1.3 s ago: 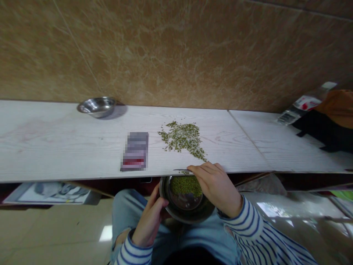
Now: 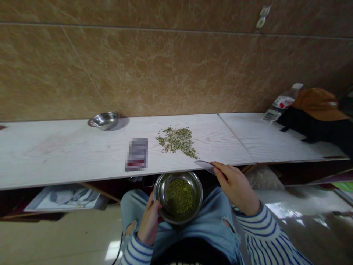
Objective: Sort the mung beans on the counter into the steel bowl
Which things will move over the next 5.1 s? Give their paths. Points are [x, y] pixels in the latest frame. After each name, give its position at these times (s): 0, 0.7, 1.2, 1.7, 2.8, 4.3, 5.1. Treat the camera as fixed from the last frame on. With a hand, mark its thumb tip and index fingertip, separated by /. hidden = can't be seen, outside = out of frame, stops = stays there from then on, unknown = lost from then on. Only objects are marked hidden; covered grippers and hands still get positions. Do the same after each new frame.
large steel bowl: [178, 197] [177, 194] [176, 192] [180, 189] hidden [183, 191] [187, 191]
clear plastic scraper: [205, 166] [199, 142] [204, 136] [202, 137] [189, 119] [193, 130] [200, 136]
right hand: [216, 170]/[210, 163] [205, 142]/[202, 141] [207, 141]/[209, 136] [206, 139]/[205, 137] [193, 119]/[191, 119] [197, 130]/[196, 129] [203, 139]/[202, 137]

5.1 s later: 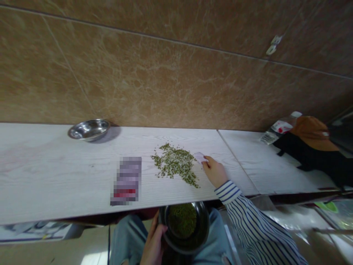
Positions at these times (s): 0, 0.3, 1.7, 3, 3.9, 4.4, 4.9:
large steel bowl: [184, 226] [181, 226] hidden [166, 225] [170, 229] stops
clear plastic scraper: [200, 158] [194, 159] [171, 137] [158, 150] [159, 161] [155, 165] [165, 171]
right hand: [204, 162]/[203, 158] [198, 163]/[196, 159] [176, 135]/[174, 135] [163, 147]/[161, 148] [167, 155]/[163, 156] [162, 160]/[158, 162] [173, 165]/[167, 168]

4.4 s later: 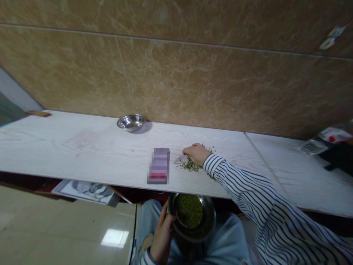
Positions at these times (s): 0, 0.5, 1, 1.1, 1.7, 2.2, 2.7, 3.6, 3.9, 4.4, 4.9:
clear plastic scraper: [181, 158] [190, 165] [192, 165] [190, 166] [190, 176] [202, 169] [194, 166] [195, 176] stops
pile of mung beans and rice: [196, 162] [203, 161] [201, 157] [202, 157] [204, 160] [203, 159] [202, 158] [204, 161] stops
right hand: [188, 154]/[184, 156] [198, 160]/[192, 162] [201, 165]/[195, 163] [199, 169]/[194, 164] [196, 178]/[192, 172] [208, 172]/[205, 166] [201, 170]/[196, 165] [204, 182]/[198, 176] [203, 186]/[197, 180] stops

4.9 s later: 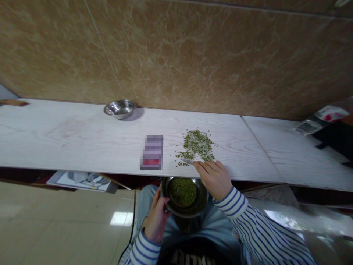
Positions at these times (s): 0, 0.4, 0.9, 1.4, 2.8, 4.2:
clear plastic scraper: [189, 162] [192, 164] [191, 166] [194, 167] [191, 163] [186, 157]
right hand: [199, 170]/[193, 164] [201, 170]/[196, 164] [202, 172]/[197, 166] [204, 173]/[199, 167] [201, 170]/[196, 164] [195, 163]/[192, 156]

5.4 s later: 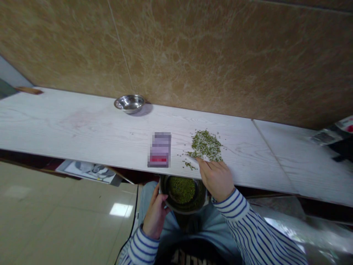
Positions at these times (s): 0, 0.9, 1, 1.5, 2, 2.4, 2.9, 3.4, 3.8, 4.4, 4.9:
large steel bowl: [183, 193] [179, 192] [178, 192] [177, 191] [175, 191] [176, 192] [182, 194] [182, 194] [180, 192] [179, 191] [183, 191]
clear plastic scraper: [192, 157] [177, 158] [176, 158] [174, 160] [174, 165] [181, 169] [193, 157] [193, 159] [189, 158] [181, 159] [185, 173]
left hand: [166, 194]/[164, 181] [163, 193]/[160, 179] [163, 193]/[160, 179] [161, 193]/[158, 179] [159, 194]/[156, 181] [160, 195]/[157, 181] [165, 195]/[162, 180] [165, 195]/[162, 180] [164, 193]/[161, 178] [162, 192]/[159, 177] [167, 193]/[163, 177]
right hand: [201, 166]/[197, 159] [187, 166]/[182, 159] [186, 166]/[180, 159] [186, 166]/[179, 160] [187, 166]/[179, 164] [193, 168]/[187, 166] [202, 162]/[199, 156] [202, 163]/[198, 158] [199, 162]/[195, 157] [193, 162]/[187, 158] [197, 172]/[189, 171]

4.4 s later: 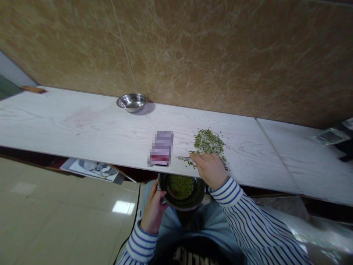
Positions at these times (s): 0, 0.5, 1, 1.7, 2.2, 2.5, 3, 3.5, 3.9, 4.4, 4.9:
large steel bowl: [181, 190] [186, 190] [192, 192] [196, 194] [200, 197] [205, 197] [203, 197] [203, 197] [204, 198] [205, 198] [209, 200]
clear plastic scraper: [184, 158] [188, 171] [202, 165] [198, 177] [221, 172] [240, 174] [237, 170] [232, 165] [235, 168] [231, 171] [236, 177]
left hand: [165, 191]/[162, 176] [170, 191]/[166, 176] [176, 192]/[172, 176] [181, 192]/[177, 177] [183, 193]/[179, 179] [188, 193]/[185, 180] [187, 193]/[183, 180] [186, 194]/[182, 180] [188, 194]/[184, 180] [189, 195]/[184, 180] [193, 197]/[189, 182]
right hand: [196, 161]/[190, 157] [200, 171]/[192, 170] [213, 170]/[207, 165] [211, 183]/[204, 177] [229, 181]/[224, 175] [252, 182]/[247, 175] [249, 176]/[244, 171] [243, 174]/[237, 167] [244, 176]/[238, 170] [243, 181]/[236, 174] [249, 188]/[243, 179]

